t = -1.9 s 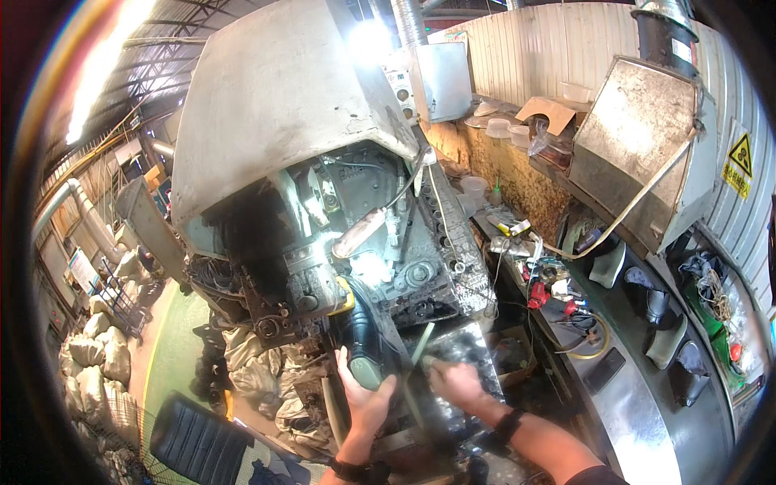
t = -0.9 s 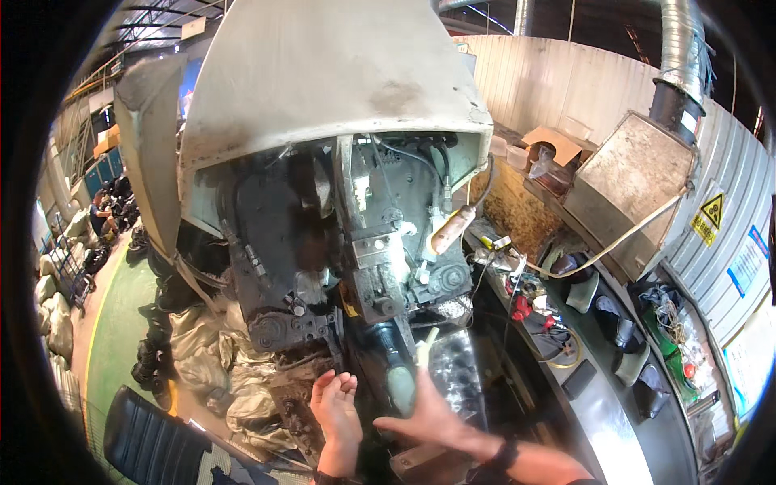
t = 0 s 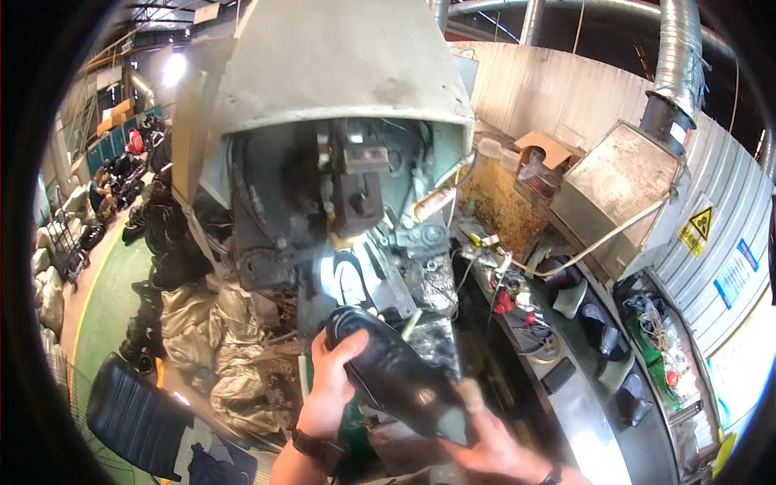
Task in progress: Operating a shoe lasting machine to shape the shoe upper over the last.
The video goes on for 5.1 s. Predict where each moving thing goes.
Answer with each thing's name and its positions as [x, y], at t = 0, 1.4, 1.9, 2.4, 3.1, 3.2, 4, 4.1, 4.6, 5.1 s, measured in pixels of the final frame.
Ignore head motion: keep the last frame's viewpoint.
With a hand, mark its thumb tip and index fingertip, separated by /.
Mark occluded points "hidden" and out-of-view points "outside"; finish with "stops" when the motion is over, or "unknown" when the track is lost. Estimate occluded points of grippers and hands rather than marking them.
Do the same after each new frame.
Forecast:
black leather shoe on a last: [398, 376] [639, 401] [640, 424] outside outside stops
black leather shoe upper: [634, 398] [634, 398] [634, 398] [634, 398] [626, 441] [614, 455] [610, 473] [614, 469] [593, 440] [578, 449]
pale green shoe last: [616, 371] [616, 371] [616, 371] [616, 371] [616, 371] [614, 388] [615, 421] [612, 427] hidden hidden
left hand: [362, 336]/[365, 316] [647, 344]/[651, 342] [656, 353]/[662, 387] [588, 432]/[584, 430] [592, 406]/[591, 393] [601, 408]/[598, 388] [590, 437]/[603, 437] [578, 461]/[592, 463] [598, 418]/[593, 423] [587, 421]/[577, 425]
right hand: [444, 443]/[464, 383] [615, 465]/[638, 437] [598, 475]/[618, 464] outside [618, 471]/[618, 477] outside outside outside [560, 484]/[581, 470] outside/[580, 479]

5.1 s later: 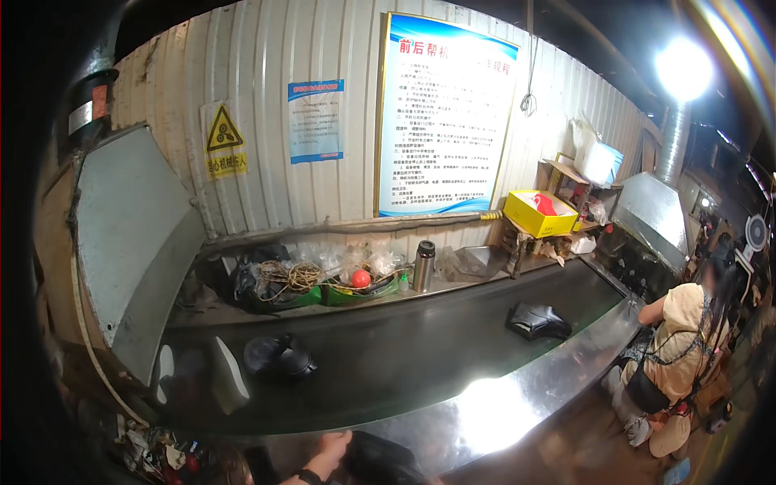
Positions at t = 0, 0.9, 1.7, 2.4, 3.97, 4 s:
black leather shoe upper: [382, 461] [344, 483] hidden hidden hidden hidden
left hand: [350, 431]/[350, 440] [308, 456]/[305, 457] unknown
right hand: outside/[425, 482] [377, 479]/[372, 465] unknown

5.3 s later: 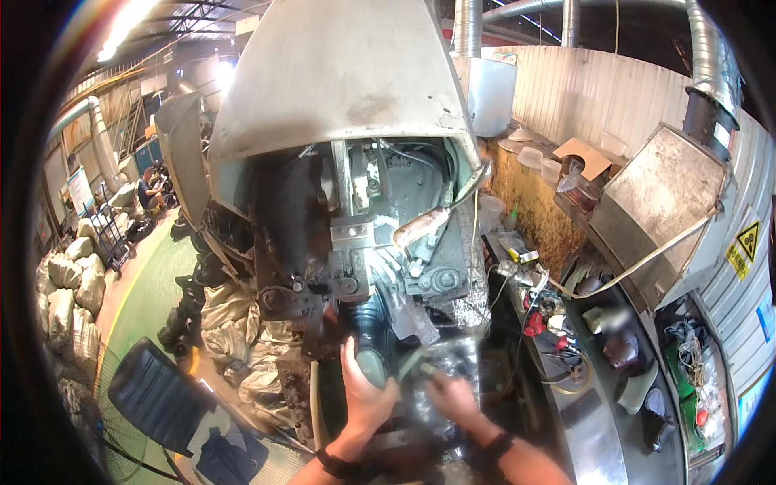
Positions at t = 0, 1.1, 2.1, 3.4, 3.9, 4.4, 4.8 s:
black leather shoe upper: [370, 333] [367, 335] [373, 335] [413, 414] [533, 455] [610, 478] outside
pale green shoe last: [371, 366] [364, 370] [375, 372] outside outside hidden hidden
left hand: [388, 380]/[347, 341] [388, 381]/[345, 344] [390, 383]/[349, 346] [398, 378]/[406, 351] [541, 381]/[577, 405] [628, 416]/[637, 433] [642, 435]/[640, 445]
right hand: [427, 384]/[427, 370] [429, 382]/[428, 369] [434, 379]/[435, 371] outside/[466, 458] outside outside outside

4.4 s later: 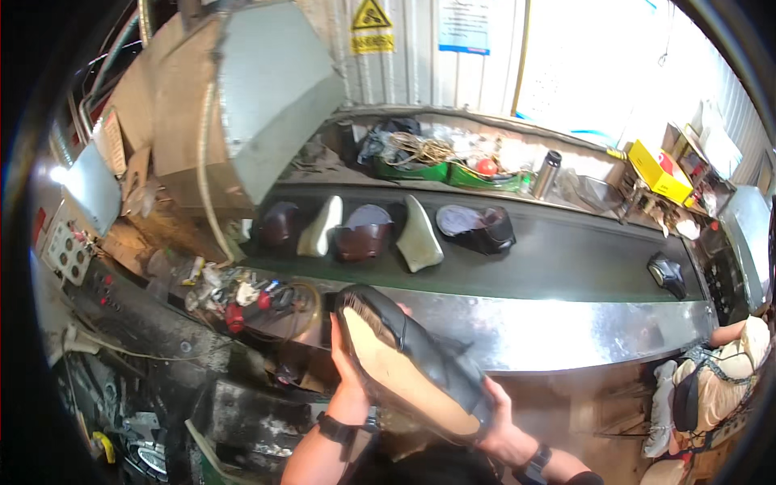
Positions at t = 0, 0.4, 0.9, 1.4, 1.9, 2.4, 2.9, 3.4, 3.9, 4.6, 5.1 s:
black leather shoe upper: [412, 361] [473, 327] [549, 294] [611, 259] stops
black leather shoe upper: [477, 228] [477, 228] [477, 228] [488, 231] [512, 299] [510, 366] [530, 314] [477, 343] [459, 340] [451, 350] [375, 376]
pale green shoe last: [418, 236] [418, 236] [418, 236] [418, 236] [435, 243] [444, 238] [460, 311] [459, 289] [469, 385] [473, 393] [432, 435]
left hand: [332, 314]/[375, 305] [403, 283]/[424, 282] [459, 311]/[459, 315] [355, 361]/[357, 360] [435, 286]/[414, 266] [447, 269]/[423, 235] [453, 374]/[474, 364] [450, 300]/[455, 309] [447, 289]/[441, 292] [439, 311]/[430, 313] [329, 326]/[320, 316]
right hand: [486, 378]/[452, 380] [523, 359]/[497, 358] [583, 297]/[573, 297] [521, 243]/[533, 260] [538, 341]/[524, 333] [531, 411]/[524, 400] [549, 369]/[539, 359] [505, 409]/[520, 382] [452, 397]/[497, 363] [465, 411]/[479, 378] [393, 363]/[401, 346]

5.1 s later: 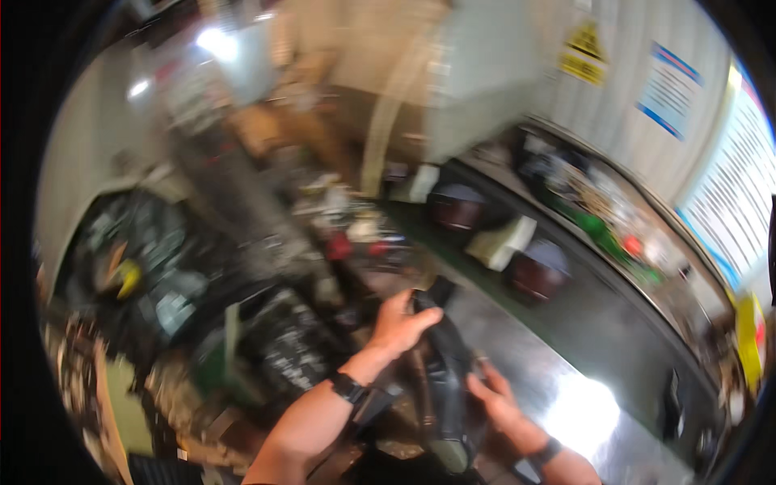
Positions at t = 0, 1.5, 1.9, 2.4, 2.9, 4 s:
black leather shoe upper: [443, 376] [190, 334] [195, 335] [199, 337] [203, 336] [168, 328]
pale green shoe last: [451, 453] [230, 381] [233, 384] [236, 387] [240, 387] [200, 369]
left hand: [437, 311]/[433, 296] [176, 354]/[186, 349] [181, 354]/[190, 346] [186, 352]/[194, 341] [186, 350]/[195, 344] [220, 441]/[227, 441]
right hand: [468, 375]/[479, 362] [204, 335]/[208, 327] [209, 332]/[213, 324] [210, 327]/[217, 317] [209, 325]/[222, 318] [189, 381]/[198, 330]

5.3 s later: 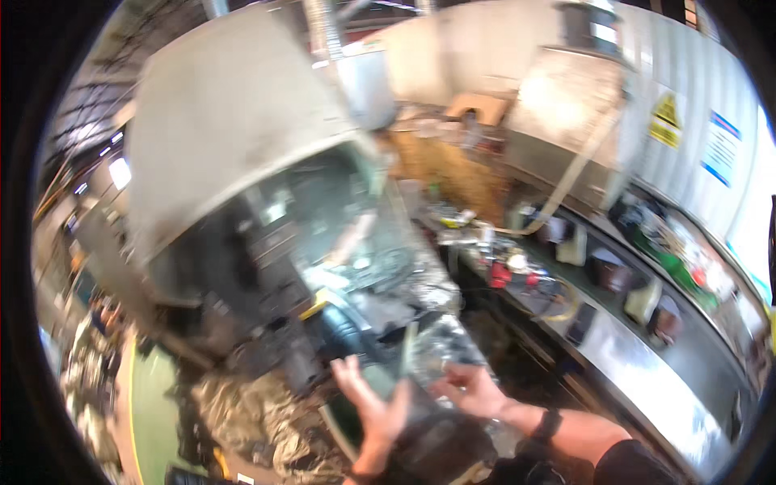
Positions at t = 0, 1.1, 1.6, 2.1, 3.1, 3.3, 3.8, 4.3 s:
brown leather shoe upper: [666, 320] [679, 321] [684, 366] [685, 385] [682, 355] [667, 358] [664, 365] [672, 356]
pale green shoe last: [643, 301] [643, 301] [643, 301] [650, 310] [661, 339] [635, 416] [632, 420] [638, 413]
left hand: [398, 385]/[348, 360] [556, 387]/[559, 376] [618, 344]/[621, 336] [637, 338]/[636, 306] [648, 350]/[647, 360] [640, 350]/[635, 356] [634, 356]/[620, 359] [628, 354]/[623, 353]
right hand: [439, 386]/[434, 365] [664, 345]/[665, 366] [670, 407]/[671, 408] [652, 441]/[651, 441] [654, 426]/[668, 414] [616, 426]/[634, 412] [618, 427]/[647, 410] [629, 422]/[651, 400]

